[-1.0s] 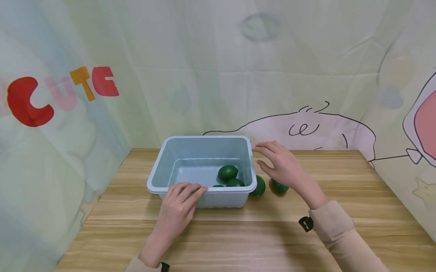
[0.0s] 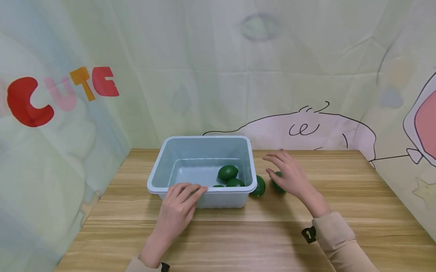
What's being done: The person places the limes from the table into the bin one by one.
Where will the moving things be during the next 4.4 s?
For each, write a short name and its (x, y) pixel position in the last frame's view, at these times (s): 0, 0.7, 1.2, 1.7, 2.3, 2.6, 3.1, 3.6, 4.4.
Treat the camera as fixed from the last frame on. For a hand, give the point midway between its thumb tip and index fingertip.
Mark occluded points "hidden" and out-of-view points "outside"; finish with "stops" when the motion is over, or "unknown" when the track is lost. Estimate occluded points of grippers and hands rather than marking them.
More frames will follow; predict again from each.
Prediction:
right hand: (255, 163) (261, 168) (263, 171) (263, 173) (264, 175) stops

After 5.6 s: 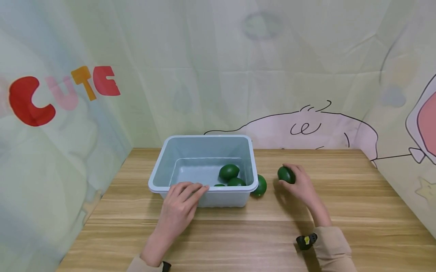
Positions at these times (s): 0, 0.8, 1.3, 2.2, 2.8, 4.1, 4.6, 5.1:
green lime: (286, 175) (288, 170) (290, 163) (286, 160) (283, 157) (276, 152) (271, 148) (264, 147)
right hand: (273, 171) (274, 166) (275, 159) (270, 156) (268, 155) (261, 150) (257, 147) (248, 145)

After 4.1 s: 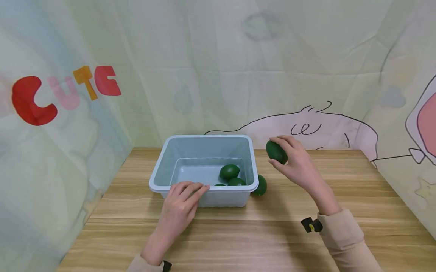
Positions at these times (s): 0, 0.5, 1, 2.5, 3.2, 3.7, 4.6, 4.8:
green lime: (277, 152) (272, 148) (267, 147) (238, 149) (229, 154) (222, 160) (217, 163) (216, 163)
right hand: (261, 150) (257, 147) (249, 145) (224, 151) (213, 158) (210, 164) (206, 168) (205, 167)

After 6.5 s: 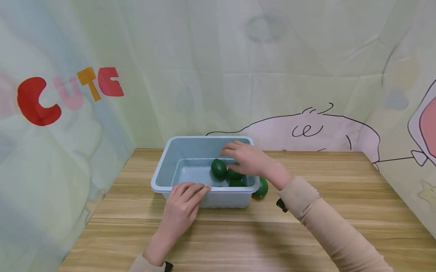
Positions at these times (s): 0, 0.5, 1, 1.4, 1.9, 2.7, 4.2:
right hand: (216, 162) (219, 160) (222, 158) (225, 158) (229, 159) (241, 160) (257, 164)

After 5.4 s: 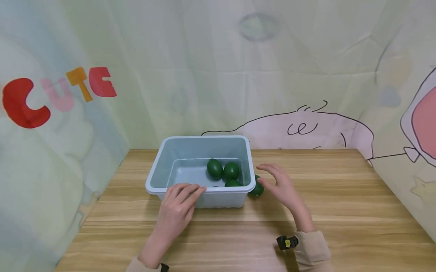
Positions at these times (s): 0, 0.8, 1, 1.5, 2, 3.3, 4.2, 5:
green lime: (256, 186) (256, 186) (256, 186) (256, 186) (256, 186) (259, 185) (265, 178) (267, 174)
right hand: (249, 172) (244, 178) (244, 179) (242, 183) (243, 183) (245, 182) (251, 176) (254, 172)

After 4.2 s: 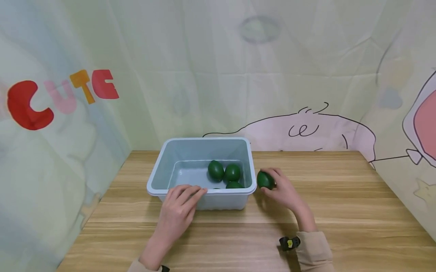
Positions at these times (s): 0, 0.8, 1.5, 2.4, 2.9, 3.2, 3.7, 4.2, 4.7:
green lime: (266, 180) (268, 176) (271, 174) (271, 169) (272, 163) (271, 159) (266, 154) (261, 150) (255, 147)
right hand: (252, 178) (255, 174) (258, 171) (257, 168) (258, 163) (257, 160) (253, 155) (247, 153) (241, 151)

